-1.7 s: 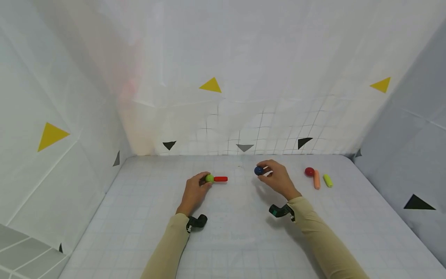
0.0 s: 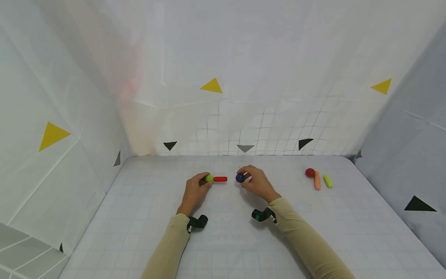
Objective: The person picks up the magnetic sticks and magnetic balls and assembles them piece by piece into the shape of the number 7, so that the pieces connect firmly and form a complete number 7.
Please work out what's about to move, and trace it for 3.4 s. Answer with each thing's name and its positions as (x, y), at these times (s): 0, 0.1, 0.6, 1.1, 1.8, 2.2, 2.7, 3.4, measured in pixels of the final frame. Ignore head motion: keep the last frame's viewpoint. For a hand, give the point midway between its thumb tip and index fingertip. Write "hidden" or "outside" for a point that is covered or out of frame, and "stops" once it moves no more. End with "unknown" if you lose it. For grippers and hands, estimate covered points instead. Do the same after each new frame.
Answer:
right hand: (244, 179) (243, 179) (239, 180) (237, 180) (236, 180) (236, 180) (245, 177) (263, 167)

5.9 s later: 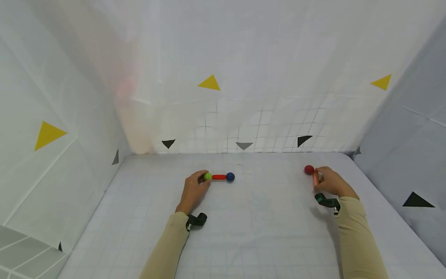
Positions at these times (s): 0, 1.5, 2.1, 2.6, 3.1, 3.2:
long peach magnetic stick: (316, 178) (316, 180) (309, 170) (293, 168) (285, 168) (283, 168)
right hand: (320, 181) (320, 181) (313, 171) (297, 168) (288, 168) (286, 168)

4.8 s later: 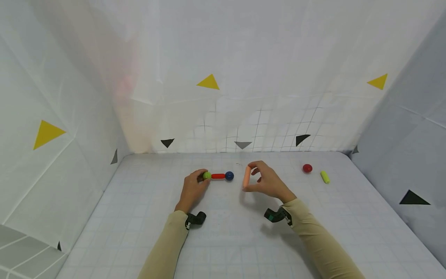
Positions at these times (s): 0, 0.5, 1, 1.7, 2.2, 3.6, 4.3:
long peach magnetic stick: (247, 177) (242, 176) (237, 176) (231, 183) (230, 186) (228, 190) (227, 190)
right hand: (250, 177) (244, 177) (240, 176) (234, 183) (233, 186) (230, 190) (231, 191)

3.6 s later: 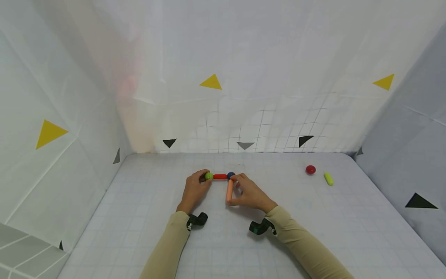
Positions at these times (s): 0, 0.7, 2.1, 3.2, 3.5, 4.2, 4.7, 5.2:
left hand: (215, 176) (215, 176) (215, 176) (219, 175) (232, 185) stops

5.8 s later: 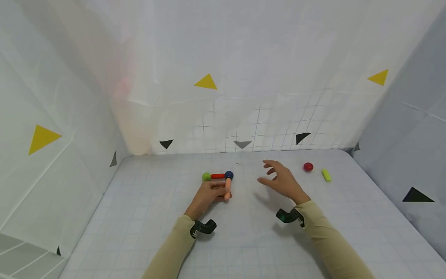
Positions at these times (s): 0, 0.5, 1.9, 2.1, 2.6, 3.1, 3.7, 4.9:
short lime green magnetic stick: (326, 175) (326, 175) (326, 175) (326, 175) (324, 175) (322, 176) (321, 174) (298, 164)
right hand: (265, 171) (296, 160) (327, 170) (328, 173) (329, 177) (328, 177) (327, 175) (303, 164)

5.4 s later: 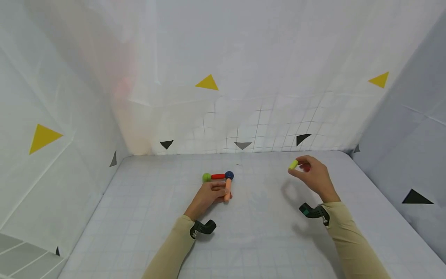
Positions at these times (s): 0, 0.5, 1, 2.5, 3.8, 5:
short lime green magnetic stick: (293, 165) (288, 165) (276, 172) (246, 188) (231, 203) (226, 208)
right hand: (297, 166) (292, 166) (280, 173) (249, 189) (235, 204) (231, 209)

